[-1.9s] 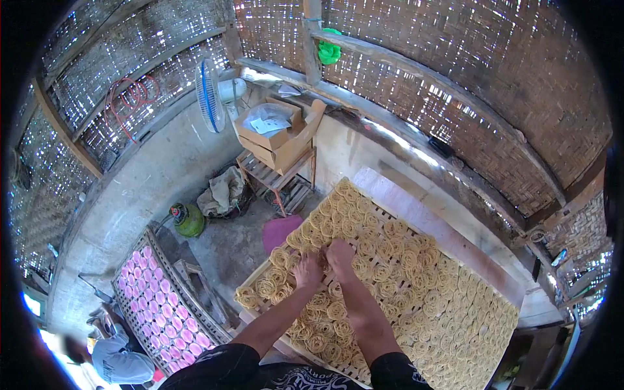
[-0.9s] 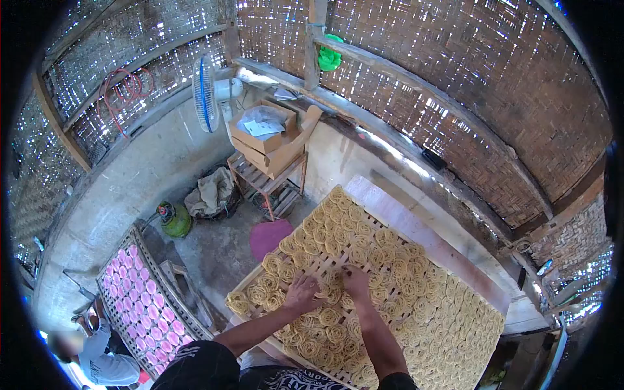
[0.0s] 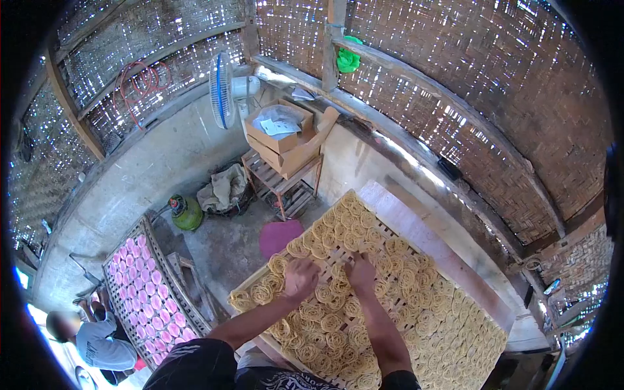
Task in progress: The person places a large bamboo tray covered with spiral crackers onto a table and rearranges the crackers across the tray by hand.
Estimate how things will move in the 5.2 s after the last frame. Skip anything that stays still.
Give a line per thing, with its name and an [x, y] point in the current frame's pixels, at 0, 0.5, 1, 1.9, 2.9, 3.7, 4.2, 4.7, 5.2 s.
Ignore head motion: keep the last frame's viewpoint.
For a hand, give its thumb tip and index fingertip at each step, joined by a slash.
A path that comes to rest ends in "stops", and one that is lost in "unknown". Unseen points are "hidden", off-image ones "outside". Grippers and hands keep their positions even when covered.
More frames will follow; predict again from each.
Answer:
left hand: [317, 276]/[317, 271] [314, 260]/[318, 252] [313, 255]/[311, 251] [310, 239]/[310, 235] [302, 238]/[302, 234] [333, 246]/[334, 237] [353, 234]/[356, 226] [354, 236]/[353, 230] [346, 226]/[347, 217]
right hand: [347, 262]/[351, 253] [336, 244]/[338, 241] [347, 252]/[352, 251] [348, 244]/[346, 251] [348, 227]/[355, 228] [366, 250]/[361, 254] [366, 239]/[380, 230] [380, 236]/[383, 232] [372, 222]/[376, 222]

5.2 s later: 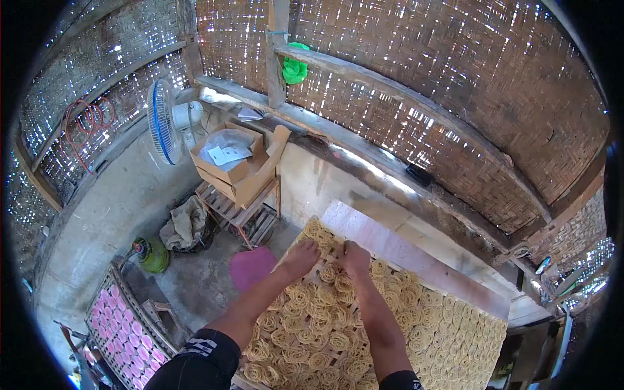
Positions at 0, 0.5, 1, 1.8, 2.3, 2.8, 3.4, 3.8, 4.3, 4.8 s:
yellow spiral cracker: [313, 227] [313, 227] [313, 227] [329, 220] [335, 239] stops
left hand: [314, 259]/[313, 249] [313, 254]/[311, 256] [318, 260]/[316, 256] [302, 248]/[303, 241] [297, 232]/[297, 231] [281, 253]/[281, 246] [322, 303]/[323, 284] [332, 309]/[334, 282] [344, 363]/[356, 339] outside/[370, 387]
right hand: [342, 250]/[346, 249] [339, 250]/[342, 243] [339, 252]/[342, 247] [332, 223]/[333, 224] [307, 262]/[312, 253] [303, 258]/[305, 255] [385, 289]/[399, 280] [359, 312]/[377, 298] [386, 349]/[407, 340] [381, 388]/[397, 372]

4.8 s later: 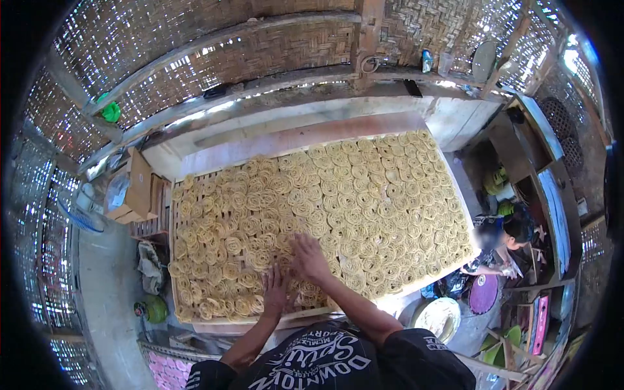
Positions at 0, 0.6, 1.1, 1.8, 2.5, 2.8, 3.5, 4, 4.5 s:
yellow spiral cracker: hidden hidden hidden hidden hidden hidden hidden [376, 281] [363, 261]
left hand: [298, 290]/[284, 268] [353, 284]/[346, 260] [358, 260]/[353, 243] [353, 240]/[350, 224] [339, 224]/[331, 232] [342, 228]/[328, 227] [354, 274]/[352, 267] [337, 281]/[332, 275] [340, 288]/[335, 287]
right hand: [290, 263]/[293, 240] [371, 257]/[388, 248] [375, 238]/[384, 241] [364, 216]/[366, 218] [367, 251]/[361, 235] [370, 244]/[366, 230] [377, 282]/[374, 269] [372, 280]/[368, 269] [371, 259]/[369, 255]

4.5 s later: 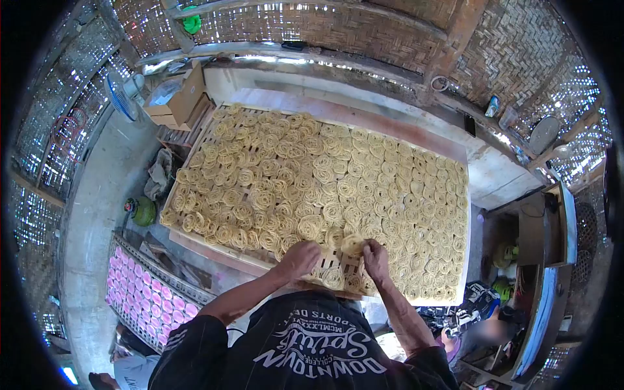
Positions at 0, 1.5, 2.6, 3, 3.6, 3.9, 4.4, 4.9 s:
left hand: [320, 259]/[316, 256] [316, 277]/[319, 265] [364, 275]/[374, 270] [355, 254]/[354, 252] [386, 262]/[392, 254] [387, 255]/[391, 245] [396, 246]/[395, 234] [368, 230]/[352, 220]
right hand: [362, 247]/[362, 243] [360, 263]/[362, 258] [366, 297]/[370, 286] [380, 278]/[374, 280] [403, 272]/[411, 278] [405, 262]/[408, 263] [418, 238]/[418, 243] [396, 267]/[399, 250]

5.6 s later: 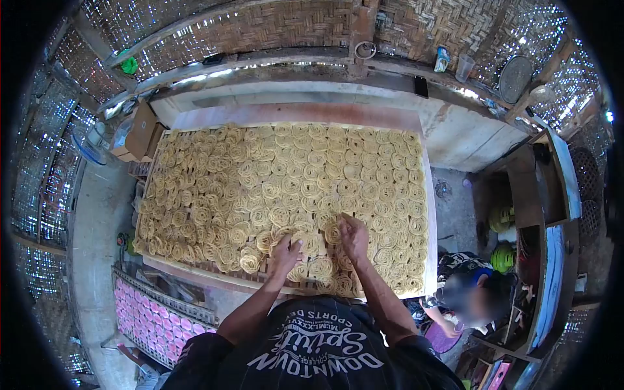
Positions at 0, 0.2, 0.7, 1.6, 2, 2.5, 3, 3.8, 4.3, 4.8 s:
left hand: [300, 242]/[296, 237] [304, 249]/[294, 238] [324, 283]/[326, 274] [359, 278]/[363, 258] [370, 260]/[368, 235] [361, 255]/[363, 245] [356, 247]/[348, 245] [365, 271]/[365, 245] [360, 286]/[367, 258] [366, 261]/[371, 246]
right hand: [338, 227]/[342, 218] [348, 269]/[352, 257] [345, 289]/[346, 278] [418, 248]/[429, 253] [408, 240]/[419, 242] [374, 238]/[378, 233] [371, 241]/[390, 233] [396, 278]/[416, 269] [363, 272]/[375, 255] [379, 249]/[383, 242]

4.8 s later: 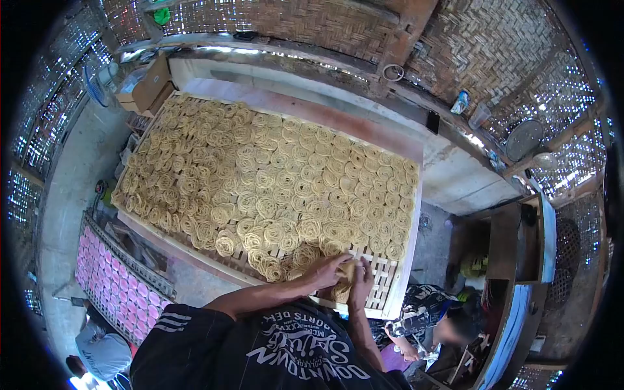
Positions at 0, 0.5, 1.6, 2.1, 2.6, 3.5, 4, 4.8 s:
left hand: [341, 273]/[350, 259] [329, 263]/[325, 262] [276, 205]/[273, 178] [269, 197]/[275, 177] [266, 182]/[266, 173] [273, 169]/[274, 162] [270, 155]/[273, 152] [282, 149]/[284, 143]
right hand: [357, 265]/[361, 258] [341, 283]/[347, 274] [279, 212]/[289, 181] [282, 191]/[282, 176] [291, 188]/[294, 180] [287, 171]/[294, 163] [300, 168]/[303, 162] [304, 150]/[310, 145]

